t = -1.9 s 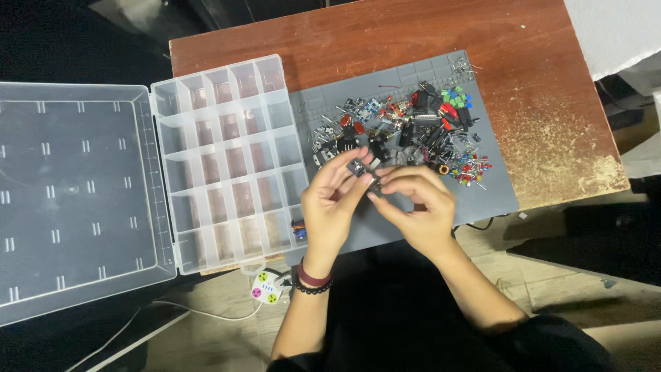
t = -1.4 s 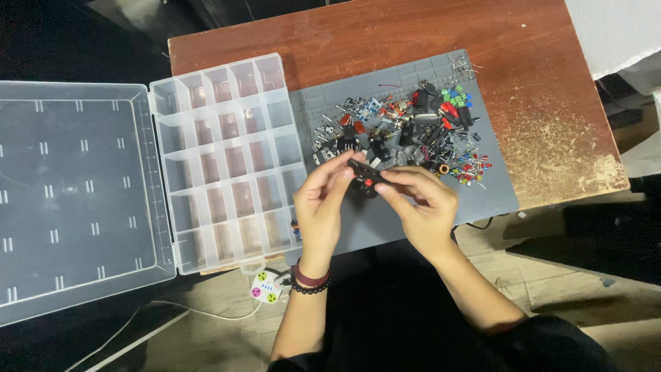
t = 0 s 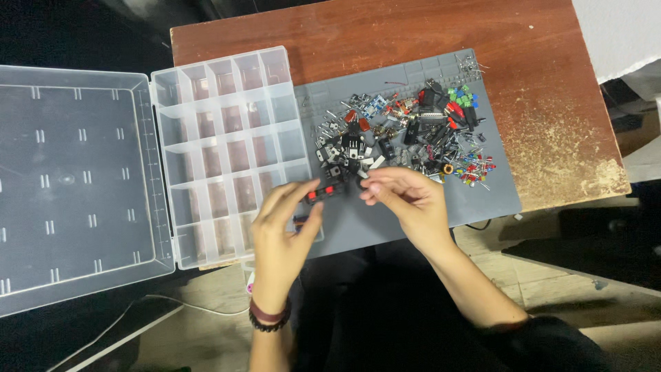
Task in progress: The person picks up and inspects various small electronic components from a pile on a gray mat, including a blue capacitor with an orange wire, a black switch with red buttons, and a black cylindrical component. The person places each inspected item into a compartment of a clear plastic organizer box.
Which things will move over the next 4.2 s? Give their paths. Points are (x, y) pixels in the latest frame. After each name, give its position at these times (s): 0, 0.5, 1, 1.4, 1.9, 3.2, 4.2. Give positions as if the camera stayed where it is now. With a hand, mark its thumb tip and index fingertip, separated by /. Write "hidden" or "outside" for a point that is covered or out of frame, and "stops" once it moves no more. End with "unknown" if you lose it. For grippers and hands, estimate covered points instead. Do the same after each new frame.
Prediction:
black switch block with two red buttons: (323, 192) (274, 225) (284, 220) stops
black plastic socket with metal pins: (368, 186) (368, 186) (368, 186) (375, 188) (384, 180) (390, 171) (390, 172)
left hand: (319, 204)/(318, 183) (283, 236)/(270, 233) (288, 237)/(283, 237) (297, 224)/(291, 217) (385, 191)/(382, 164) (381, 176)/(382, 159) (388, 178)/(385, 159)
right hand: (370, 188)/(367, 175) (390, 172)/(388, 165) (395, 175)/(394, 169) (367, 195)/(368, 181) (388, 185)/(392, 179) (385, 180)/(396, 177) (389, 178)/(390, 162)

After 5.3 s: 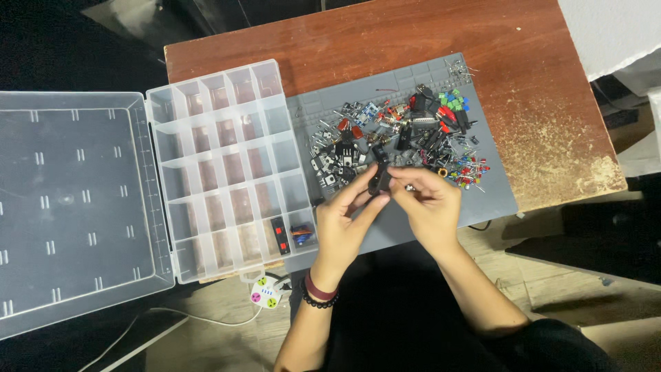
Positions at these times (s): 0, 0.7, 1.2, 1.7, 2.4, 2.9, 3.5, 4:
left hand: (385, 198)/(375, 166) (387, 190)/(367, 164) (382, 193)/(368, 172) (386, 193)/(376, 180) (374, 188)/(375, 168) (366, 181)/(371, 177) (379, 185)/(374, 172) (380, 188)/(373, 167)
right hand: (392, 183)/(392, 172) (379, 188)/(382, 172) (385, 196)/(379, 171) (388, 183)/(387, 168) (384, 190)/(394, 181) (381, 195)/(386, 175) (404, 174)/(394, 191) (386, 189)/(384, 170)

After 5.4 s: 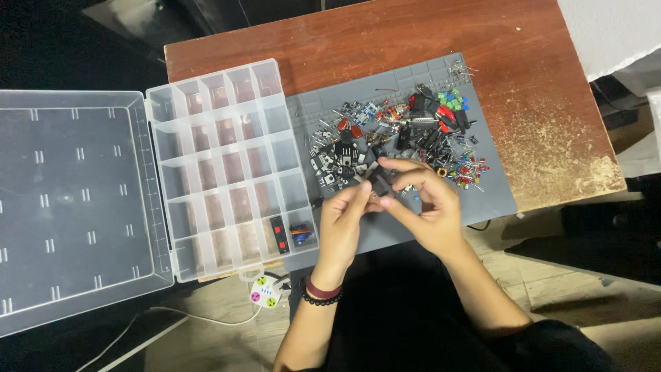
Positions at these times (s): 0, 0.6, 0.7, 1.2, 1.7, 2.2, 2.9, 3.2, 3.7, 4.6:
left hand: (367, 184)/(382, 192) (366, 183)/(364, 166) (372, 185)/(367, 164) (367, 188)/(366, 160) (376, 189)/(366, 181) (369, 186)/(366, 186) (389, 193)/(385, 173) (382, 193)/(373, 186) (384, 194)/(378, 187) (367, 183)/(372, 167)
right hand: (381, 197)/(392, 188) (387, 189)/(382, 172) (387, 185)/(382, 169) (386, 186)/(384, 182) (388, 183)/(386, 173) (383, 189)/(387, 171) (393, 177)/(385, 186) (396, 180)/(384, 183) (391, 184)/(396, 162) (379, 191)/(383, 175)

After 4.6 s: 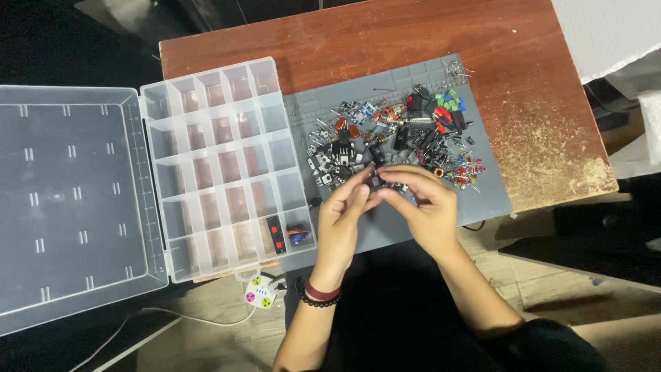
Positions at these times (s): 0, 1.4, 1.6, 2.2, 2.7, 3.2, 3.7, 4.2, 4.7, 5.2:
left hand: (366, 184)/(370, 168) (381, 192)/(373, 173) (377, 189)/(375, 172) (364, 190)/(362, 161) (371, 192)/(374, 177) (380, 198)/(377, 174) (376, 191)/(370, 177) (382, 193)/(372, 173) (377, 194)/(372, 168) (368, 190)/(369, 175)
right hand: (378, 191)/(382, 175) (381, 191)/(395, 169) (378, 194)/(392, 177) (381, 187)/(389, 172) (378, 189)/(394, 178) (378, 189)/(386, 175) (379, 194)/(381, 178) (373, 196)/(381, 171) (371, 196)/(384, 175) (377, 193)/(378, 165)

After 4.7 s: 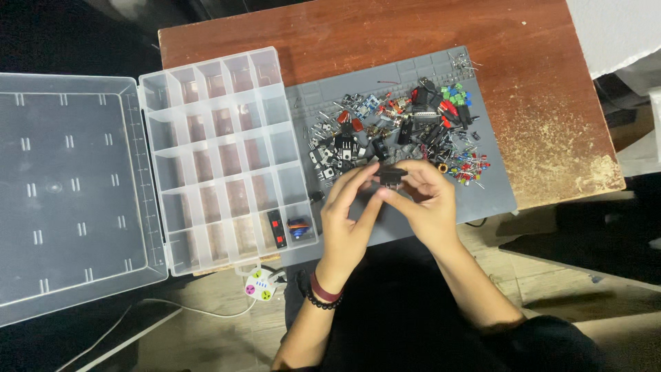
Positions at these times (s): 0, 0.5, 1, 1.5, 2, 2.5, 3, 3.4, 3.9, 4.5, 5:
black plastic socket with metal pins: (390, 177) (379, 178) (377, 185) (382, 187) (377, 185) (383, 181) (383, 181) (380, 186) (380, 186) (385, 187) (385, 181)
left hand: (381, 190)/(376, 164) (371, 186)/(372, 170) (368, 185)/(371, 172) (382, 197)/(377, 171) (382, 192)/(371, 168) (377, 187)/(372, 168) (384, 192)/(375, 172) (371, 187)/(372, 177) (370, 185)/(376, 169) (396, 199)/(387, 169) (382, 192)/(377, 171)
right hand: (374, 191)/(388, 170) (381, 189)/(382, 160) (376, 201)/(375, 171) (383, 194)/(385, 173) (385, 191)/(383, 174) (390, 186)/(390, 169) (392, 181)/(395, 170) (384, 192)/(387, 176) (383, 194)/(388, 179) (394, 185)/(391, 178) (394, 177)/(393, 176)

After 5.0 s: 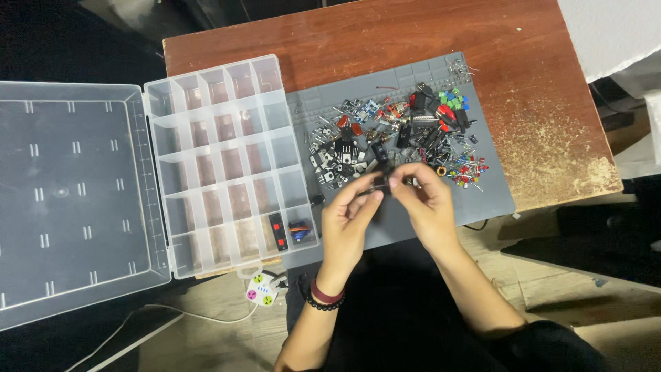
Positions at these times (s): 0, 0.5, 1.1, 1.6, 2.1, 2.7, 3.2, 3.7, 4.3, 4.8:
left hand: (380, 194)/(376, 173) (365, 183)/(365, 170) (385, 190)/(373, 171) (378, 190)/(379, 176) (371, 184)/(370, 169) (372, 184)/(372, 174) (376, 188)/(372, 177) (380, 195)/(375, 169) (383, 191)/(364, 165) (373, 188)/(361, 186)
right hand: (392, 179)/(391, 178) (374, 200)/(382, 192) (376, 194)/(376, 179) (391, 184)/(391, 170) (384, 188)/(385, 188) (378, 193)/(383, 172) (381, 192)/(393, 184) (395, 184)/(398, 192) (381, 187)/(376, 176) (377, 196)/(381, 189)

